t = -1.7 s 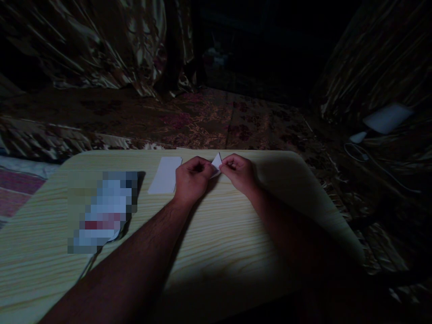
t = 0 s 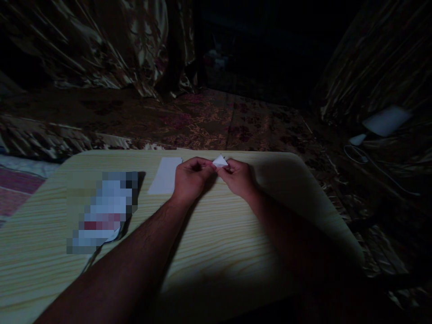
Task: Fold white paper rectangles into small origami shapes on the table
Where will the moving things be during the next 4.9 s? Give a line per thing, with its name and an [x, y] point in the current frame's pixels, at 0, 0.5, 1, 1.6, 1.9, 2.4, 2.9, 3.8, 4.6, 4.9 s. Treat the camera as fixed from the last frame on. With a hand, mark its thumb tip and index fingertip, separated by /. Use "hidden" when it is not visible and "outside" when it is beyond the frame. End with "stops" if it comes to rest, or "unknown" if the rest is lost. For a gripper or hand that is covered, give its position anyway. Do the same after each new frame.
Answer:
small folded white origami paper: [220, 162] [218, 161] [218, 162] [217, 166] [218, 167] [217, 164] [216, 167] [215, 171] stops
right hand: [217, 168]/[223, 174] [216, 169]/[220, 168] [220, 169]/[218, 167] [221, 170]/[218, 170] [222, 171]/[218, 172] [222, 169]/[219, 171] [221, 166]/[222, 168] stops

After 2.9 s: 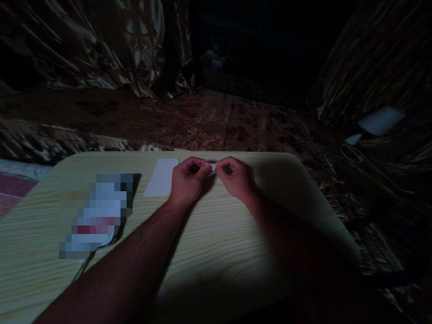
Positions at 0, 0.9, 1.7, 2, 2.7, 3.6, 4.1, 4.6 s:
left hand: [211, 166]/[209, 166] [213, 168]/[208, 165] [213, 168]/[211, 169] [211, 168]/[210, 169] stops

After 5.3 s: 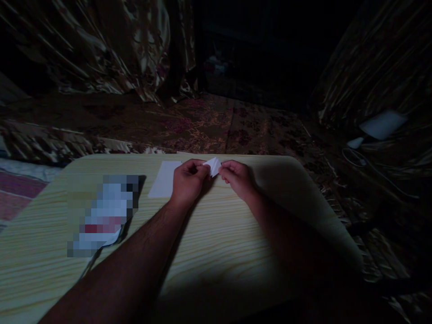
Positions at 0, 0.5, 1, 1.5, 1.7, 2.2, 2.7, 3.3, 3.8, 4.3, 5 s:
left hand: [209, 167]/[209, 167] [213, 170]/[210, 164] [212, 170]/[211, 173] [211, 168]/[209, 171] [211, 167]/[211, 166] [215, 172]/[213, 169] [218, 173]/[215, 169] [212, 171]/[211, 162] [209, 168]/[208, 162] [214, 171]/[212, 165] [216, 174]/[214, 166]

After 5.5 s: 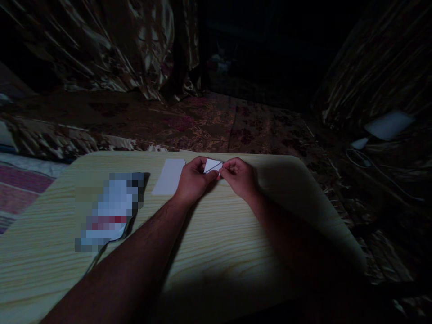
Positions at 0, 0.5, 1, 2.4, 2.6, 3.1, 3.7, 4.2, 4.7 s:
left hand: [221, 172]/[215, 166] [222, 171]/[217, 161] [219, 170]/[217, 161] [218, 175]/[214, 161] [218, 175]/[214, 162] [219, 171]/[214, 164] [216, 169]/[212, 157] [217, 170]/[214, 157] [219, 173]/[215, 167]
right hand: [221, 169]/[224, 168] [222, 169]/[225, 168] [220, 171]/[224, 168] [219, 175]/[221, 175] [219, 176]/[221, 176] [222, 174]/[221, 173] stops

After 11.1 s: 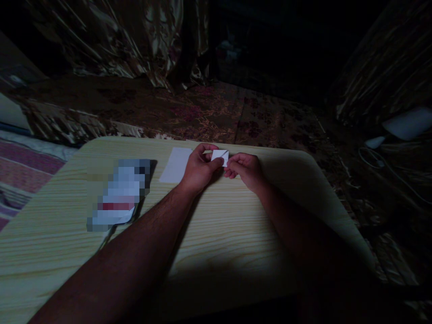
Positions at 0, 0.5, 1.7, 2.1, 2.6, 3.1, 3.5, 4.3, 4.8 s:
left hand: [225, 161]/[218, 150] [225, 161]/[218, 150] [227, 165]/[218, 149] [228, 166]/[219, 150] [229, 167]/[220, 151] [231, 167]/[221, 151] [233, 168]/[223, 154] stops

